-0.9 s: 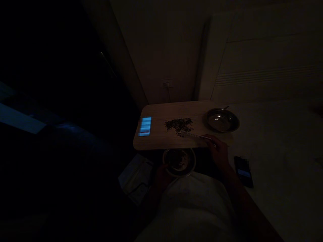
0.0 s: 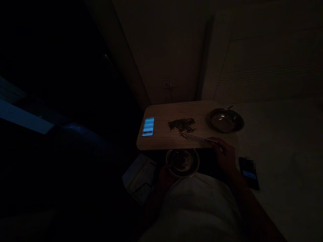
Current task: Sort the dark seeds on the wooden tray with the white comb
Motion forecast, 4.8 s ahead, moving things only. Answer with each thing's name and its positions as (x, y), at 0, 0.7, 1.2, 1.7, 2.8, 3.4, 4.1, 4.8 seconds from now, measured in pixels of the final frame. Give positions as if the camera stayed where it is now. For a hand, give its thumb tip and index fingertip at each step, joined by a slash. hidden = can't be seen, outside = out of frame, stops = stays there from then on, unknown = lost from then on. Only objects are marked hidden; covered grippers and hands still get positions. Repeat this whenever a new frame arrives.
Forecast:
right hand: (212, 143)/(208, 139) (214, 141)/(211, 137) (209, 139)/(205, 136) (209, 140)/(204, 137) (207, 144)/(200, 141) (208, 144)/(202, 140) (210, 144)/(206, 140) (208, 144)/(205, 141)

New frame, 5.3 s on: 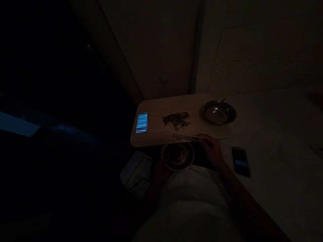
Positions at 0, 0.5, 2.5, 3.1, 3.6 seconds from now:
white comb: (188, 138) (187, 141) (188, 133) (196, 125) (195, 126)
right hand: (200, 140)/(196, 137) (199, 141)/(196, 139) (199, 137)/(195, 133) (206, 132)/(203, 127) (205, 131)/(201, 126)

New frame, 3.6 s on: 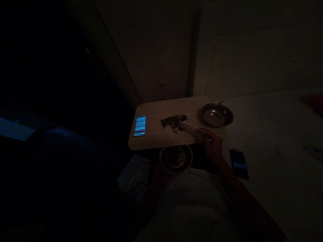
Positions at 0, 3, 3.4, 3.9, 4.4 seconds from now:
white comb: (193, 129) (192, 137) stops
right hand: (203, 134)/(199, 129) (205, 139)/(202, 136) (206, 140)/(203, 137) (208, 141)/(205, 137) (209, 141)/(206, 138)

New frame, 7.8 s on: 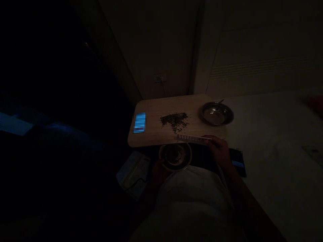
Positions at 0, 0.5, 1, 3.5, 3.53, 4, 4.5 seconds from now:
white comb: (193, 139) (194, 138) (194, 137) (199, 131) (200, 131) (195, 135) (194, 123)
right hand: (206, 141)/(202, 138) (206, 141)/(203, 138) (206, 139)/(204, 137) (211, 135)/(210, 131) (211, 134)/(211, 131) (207, 133)/(205, 132) (204, 125)/(203, 122)

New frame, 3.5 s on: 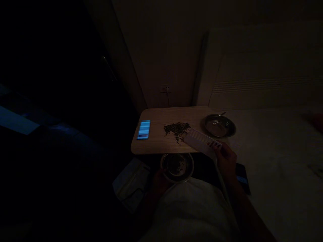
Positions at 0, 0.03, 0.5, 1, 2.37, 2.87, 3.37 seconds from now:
white comb: (202, 143) (202, 143) (198, 146) (197, 134) (195, 143) (196, 145) (190, 153)
right hand: (214, 147)/(213, 143) (214, 146)/(214, 143) (209, 145)/(208, 143) (207, 137)/(206, 134) (208, 146)/(205, 144) (208, 148)/(206, 146) (202, 153)/(200, 150)

